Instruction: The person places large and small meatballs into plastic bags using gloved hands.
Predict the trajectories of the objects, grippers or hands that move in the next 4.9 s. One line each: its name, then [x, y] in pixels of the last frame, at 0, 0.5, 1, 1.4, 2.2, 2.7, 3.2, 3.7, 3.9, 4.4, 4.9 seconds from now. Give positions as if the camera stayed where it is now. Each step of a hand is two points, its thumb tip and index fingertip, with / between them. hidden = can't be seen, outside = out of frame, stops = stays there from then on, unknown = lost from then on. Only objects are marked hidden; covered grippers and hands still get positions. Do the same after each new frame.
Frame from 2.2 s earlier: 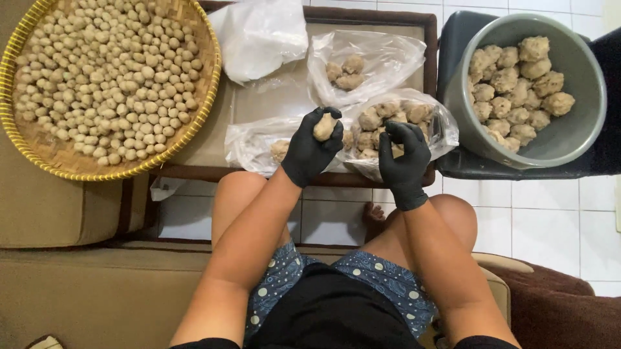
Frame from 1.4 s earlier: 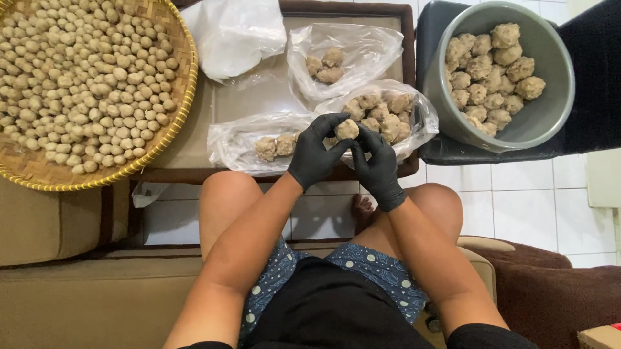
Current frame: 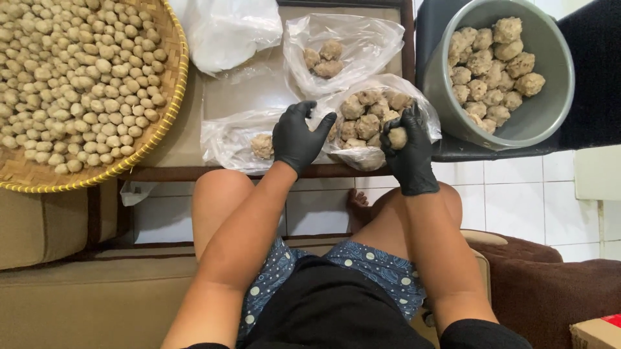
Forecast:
large meatball: [397, 138] [392, 133] [393, 131] [397, 126] [422, 120] [439, 115] [450, 115] [439, 137] [448, 130] [454, 95] [435, 83]
clear plastic bag full of large meatballs: [376, 122] [372, 121] [372, 118] [368, 118] [374, 120] [387, 116] [378, 121] [372, 122] [376, 119] [369, 114] [369, 114]
left hand: [335, 116]/[315, 107] [326, 108]/[330, 111] [327, 104]/[325, 105] [332, 106]/[327, 104] [328, 121]/[332, 97] [361, 98]/[361, 65] [329, 121]/[327, 88] [321, 125]/[320, 112] [312, 123]/[310, 108] [303, 123]/[305, 111] [300, 115]/[301, 102]
right hand: [407, 105]/[395, 123] [399, 116]/[388, 114] [400, 114]/[387, 112] [405, 115]/[399, 104] [412, 125]/[431, 130] [426, 109]/[441, 85] [433, 111]/[451, 88] [419, 146]/[433, 116] [457, 105]/[454, 103] [461, 113]/[461, 71] [435, 91]/[442, 62]

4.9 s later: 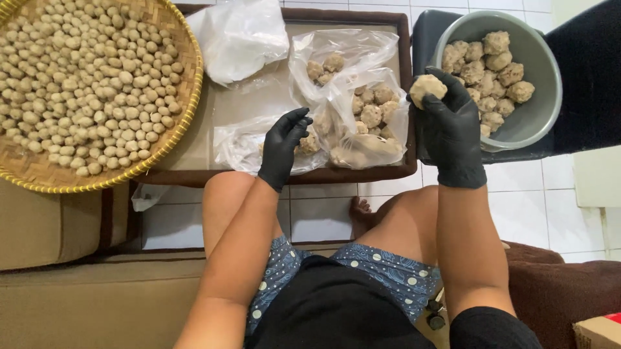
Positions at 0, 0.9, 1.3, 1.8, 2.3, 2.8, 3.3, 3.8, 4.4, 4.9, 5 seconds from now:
large meatball: hidden hidden hidden hidden hidden [490, 81] [433, 124] [402, 117] [396, 120] [390, 124] [391, 125]
left hand: [304, 121]/[305, 110] [310, 117]/[309, 106] [308, 120]/[306, 109] [306, 124]/[305, 112] [308, 125]/[308, 112] [305, 123]/[304, 111] [304, 130]/[301, 118] [302, 138]/[301, 123] stops
right hand: [427, 97]/[432, 71] [366, 128]/[368, 104] [429, 105]/[431, 94] [470, 108]/[465, 86] [460, 118]/[459, 100] [482, 82]/[495, 60] [433, 108]/[440, 106] [402, 124]/[404, 100] [417, 120]/[389, 108] [363, 140]/[393, 100] [363, 139]/[393, 100]

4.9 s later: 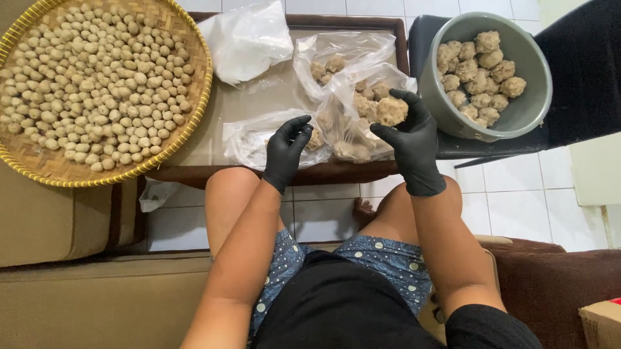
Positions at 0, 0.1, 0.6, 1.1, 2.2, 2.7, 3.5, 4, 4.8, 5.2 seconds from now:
large meatball: [391, 111] [392, 111] [389, 111] [388, 108] [334, 138] [329, 134] [332, 135] [350, 123] hidden hidden
left hand: [310, 130]/[309, 118] [310, 130]/[310, 118] [311, 129]/[310, 118] [310, 129]/[310, 118] [335, 147]/[332, 131] [334, 145]/[323, 119] [335, 143]/[330, 123] [328, 140]/[325, 122] [323, 133]/[323, 123] [321, 133]/[321, 121]
right hand: [366, 127]/[393, 88] [366, 126]/[393, 87] [368, 126]/[397, 90] [366, 122]/[390, 89] [329, 150]/[334, 120] [339, 147]/[335, 116] [335, 147]/[337, 119] [347, 133]/[357, 106] [377, 129]/[383, 116] [392, 107]/[401, 95]

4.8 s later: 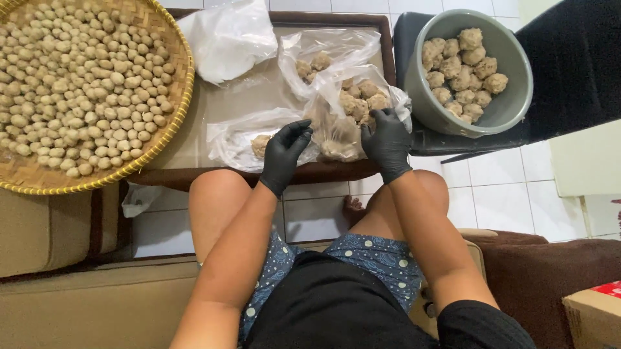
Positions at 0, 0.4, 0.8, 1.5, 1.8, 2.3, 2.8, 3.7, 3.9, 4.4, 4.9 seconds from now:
large meatball: hidden hidden hidden hidden hidden [452, 93] [402, 76] [347, 100] [348, 100] [355, 101] [357, 108]
left hand: [310, 133]/[311, 122] [309, 133]/[308, 121] [311, 135]/[311, 123] [311, 136]/[310, 124] [311, 135]/[310, 124] [309, 139]/[309, 127] [337, 133]/[337, 116] [344, 97]/[341, 84] [349, 98]/[343, 81] [367, 110]/[354, 85] [366, 119]/[353, 90]
right hand: [365, 127]/[370, 114] [379, 106]/[387, 93] [414, 95]/[422, 86] [433, 109]/[443, 105] [441, 110]/[451, 108] [458, 81]/[453, 75] [406, 93]/[406, 58] [360, 116]/[360, 98] [355, 115]/[358, 93] [360, 117]/[356, 88] [363, 116]/[360, 90]

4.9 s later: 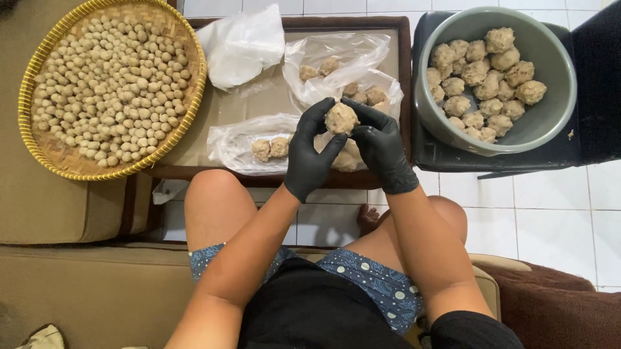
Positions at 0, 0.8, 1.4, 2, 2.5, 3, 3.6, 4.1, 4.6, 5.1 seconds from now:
large meatball: [341, 119] [342, 122] [340, 125] [339, 124] [345, 116] [344, 117] [337, 117] [335, 111] [365, 103] hidden
left hand: [345, 132]/[331, 100] [350, 135]/[330, 104] [351, 138]/[337, 106] [345, 134]/[337, 106] [349, 130]/[335, 101] [336, 120]/[334, 102] [335, 121]/[332, 104] [329, 116]/[322, 97] [369, 113]/[369, 85] [362, 132]/[358, 96]
right hand: [350, 127]/[349, 100] [351, 126]/[345, 102] [350, 125]/[341, 102] [339, 129]/[341, 104] [343, 128]/[349, 95] [335, 131]/[347, 99] [333, 137]/[343, 100] [346, 123]/[352, 97] [383, 108]/[409, 84] [391, 98]/[388, 109]

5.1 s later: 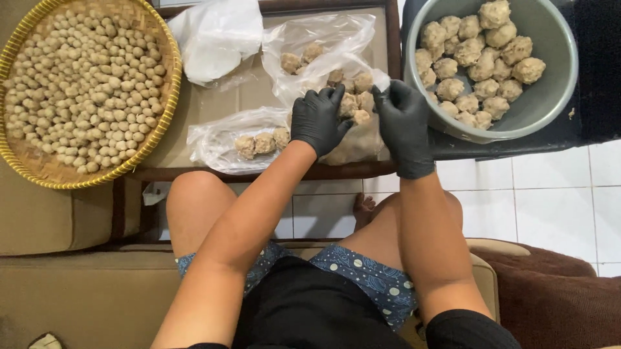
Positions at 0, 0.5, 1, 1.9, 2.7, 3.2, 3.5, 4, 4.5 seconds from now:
left hand: [348, 123]/[342, 85] [299, 97]/[262, 88] [277, 69]/[291, 71] [291, 122]/[293, 111] [295, 125]/[278, 106] [327, 122]/[329, 122] [312, 148]/[315, 92] [330, 141]/[324, 93] [334, 101]/[332, 79]
right hand: [375, 86]/[372, 98] [389, 90]/[380, 98] [395, 80]/[387, 64] [422, 84]/[410, 82] [374, 107]/[376, 95] [352, 126]/[356, 90] [348, 135]/[373, 80] [349, 141]/[369, 95] [372, 101]/[376, 75]

